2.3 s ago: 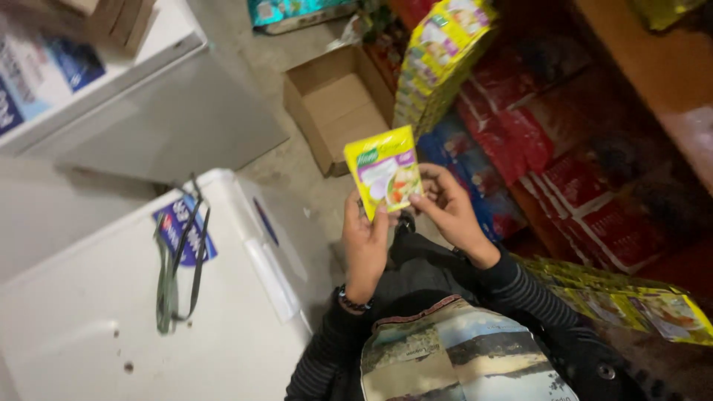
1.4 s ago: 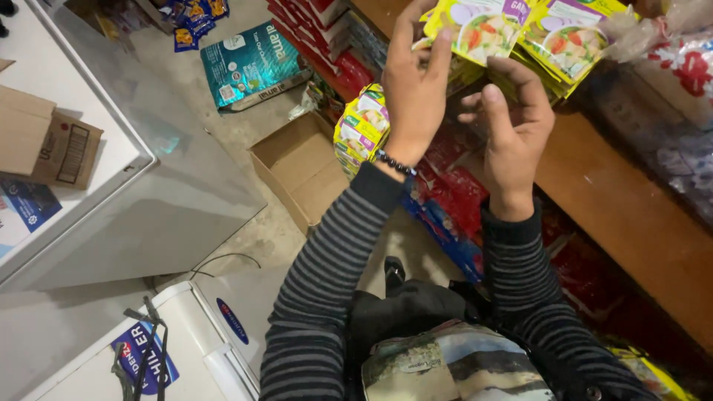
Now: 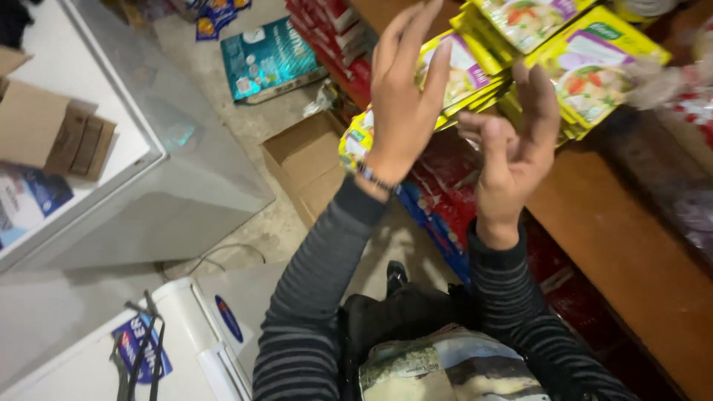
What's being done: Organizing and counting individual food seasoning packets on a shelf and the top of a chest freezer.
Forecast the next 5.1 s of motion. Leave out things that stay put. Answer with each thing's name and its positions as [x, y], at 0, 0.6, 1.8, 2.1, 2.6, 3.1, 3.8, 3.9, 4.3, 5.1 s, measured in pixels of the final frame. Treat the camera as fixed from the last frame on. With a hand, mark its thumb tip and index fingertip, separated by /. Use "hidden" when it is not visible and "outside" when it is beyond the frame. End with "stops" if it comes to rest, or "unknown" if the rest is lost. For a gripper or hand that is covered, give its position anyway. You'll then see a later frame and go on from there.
strip of yellow Knorr seasoning packets: [534, 323] [534, 323] [534, 323] [534, 323] [534, 323] [534, 323] [527, 319] [526, 319] [518, 317] [519, 320]
left hand: [446, 48]/[432, 11] [344, 310]/[336, 298] outside outside/[307, 397] [376, 385]/[367, 357] [477, 356]/[477, 337] [519, 314]/[508, 307] [520, 315]/[515, 306] [517, 310]/[514, 305] [524, 306]/[518, 308]
right hand: [490, 121]/[538, 81] [371, 279]/[364, 260] outside/[305, 394] [303, 392]/[302, 387] [379, 343]/[383, 339] [539, 367]/[547, 362] [556, 354]/[563, 344] [556, 353]/[562, 341] [557, 352]/[556, 344] [620, 331]/[642, 340]

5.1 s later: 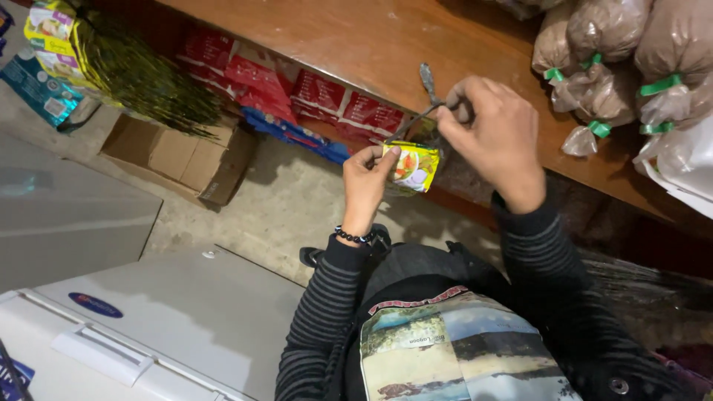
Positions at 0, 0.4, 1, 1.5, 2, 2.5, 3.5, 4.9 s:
strip of yellow Knorr seasoning packets: [411, 167] [414, 165] [411, 165] [467, 177] [561, 112] [560, 116] [264, 152] [327, 243]
left hand: [396, 150]/[396, 156] [398, 150]/[400, 153] [389, 151]/[393, 152] [446, 155]/[445, 150] [594, 28]/[568, 46] [544, 13]/[538, 51] [260, 148]/[261, 166] [289, 252]/[271, 231]
right hand: [442, 111]/[460, 107] [445, 110]/[459, 105] [450, 108]/[461, 105] [456, 104]/[471, 103] [454, 114]/[468, 80] [476, 103]/[487, 73] [484, 93]/[497, 68] [344, 258]/[321, 247]

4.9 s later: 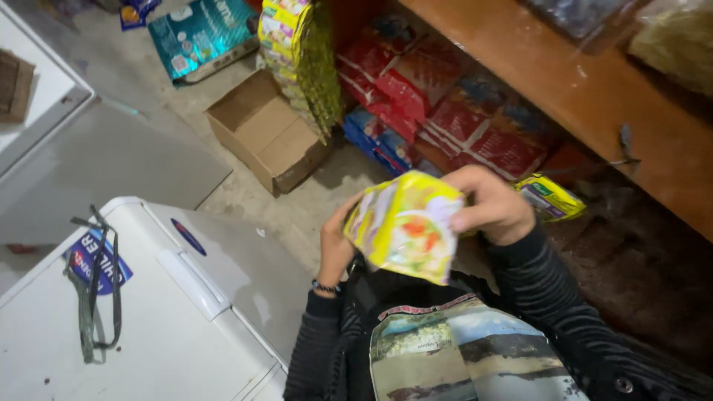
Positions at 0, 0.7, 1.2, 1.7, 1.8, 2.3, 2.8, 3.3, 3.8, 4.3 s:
strip of yellow Knorr seasoning packets: [407, 226] [400, 203] [386, 204] [415, 209] [429, 220] [435, 237] [444, 234] [421, 190] [393, 212] [375, 233]
left hand: [367, 222]/[358, 196] [306, 195]/[338, 180] [296, 203]/[322, 174] [340, 204]/[351, 191] [327, 201]/[339, 187] [319, 212]/[343, 191] [372, 204]/[372, 188] [393, 226]/[385, 202] [347, 212]/[349, 195] [323, 225]/[337, 202]
right hand: [453, 231]/[425, 217] [492, 209]/[465, 196] [481, 219]/[462, 203] [505, 230]/[479, 201] [524, 233]/[503, 200] [538, 252]/[513, 232] [516, 249]/[498, 220] [450, 171]/[441, 150] [430, 217]/[417, 194] [412, 253]/[407, 217]

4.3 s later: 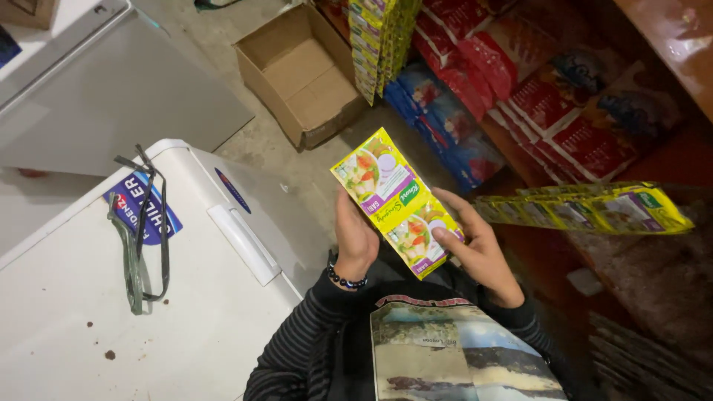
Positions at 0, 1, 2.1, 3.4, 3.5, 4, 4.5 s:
strip of yellow Knorr seasoning packets: [398, 203] [391, 194] [401, 187] [417, 199] [419, 199] [408, 194] [400, 185]
left hand: [343, 184]/[361, 162] [345, 151]/[338, 132] [400, 196]/[390, 180] [366, 171]/[368, 154] [372, 176]/[375, 156] [358, 182]/[377, 168] [391, 185]/[379, 167]
right hand: [435, 231]/[436, 192] [451, 266]/[450, 248] [428, 206]/[467, 174] [460, 252]/[468, 224] [451, 241]/[458, 213] [431, 215]/[454, 170] [418, 218]/[447, 181]

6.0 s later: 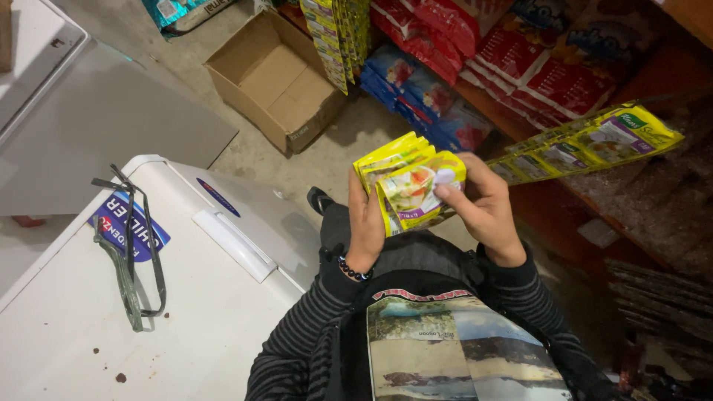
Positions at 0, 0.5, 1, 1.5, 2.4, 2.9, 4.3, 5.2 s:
strip of yellow Knorr seasoning packets: [410, 184] [400, 182] [409, 185] [412, 190] [377, 183] [392, 191] [402, 181] outside
left hand: [376, 182]/[373, 160] [360, 176]/[371, 160] [376, 186]/[381, 169] [396, 179]/[390, 167] [330, 162]/[341, 155] [353, 165]/[359, 160] [393, 182]/[370, 165] outside
right hand: [436, 190]/[436, 170] [422, 176]/[433, 159] [429, 176]/[434, 162] [421, 171]/[423, 139] [420, 204]/[415, 172] [435, 220]/[427, 203] [405, 177]/[409, 163] [531, 9]/outside

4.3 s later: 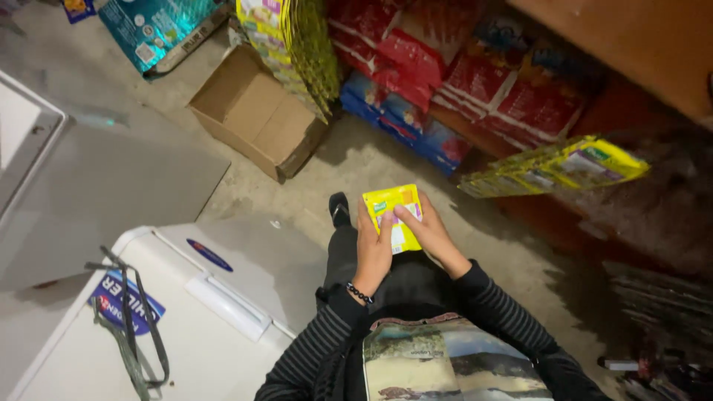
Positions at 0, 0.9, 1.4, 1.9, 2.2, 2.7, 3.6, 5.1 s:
strip of yellow Knorr seasoning packets: [393, 217] [464, 23] outside outside outside outside stops
strip of yellow Knorr seasoning packets: [557, 167] [557, 167] [557, 167] [557, 167] [557, 167] [557, 167] [583, 153] [611, 165]
left hand: [385, 216]/[361, 199] [425, 31]/outside outside outside outside [422, 26]/outside [552, 158]/[555, 136] [597, 115]/[593, 110]
right hand: [397, 208]/[400, 192] [489, 53]/outside outside outside outside [501, 37]/outside [598, 176]/[614, 168] [631, 172]/[629, 156]

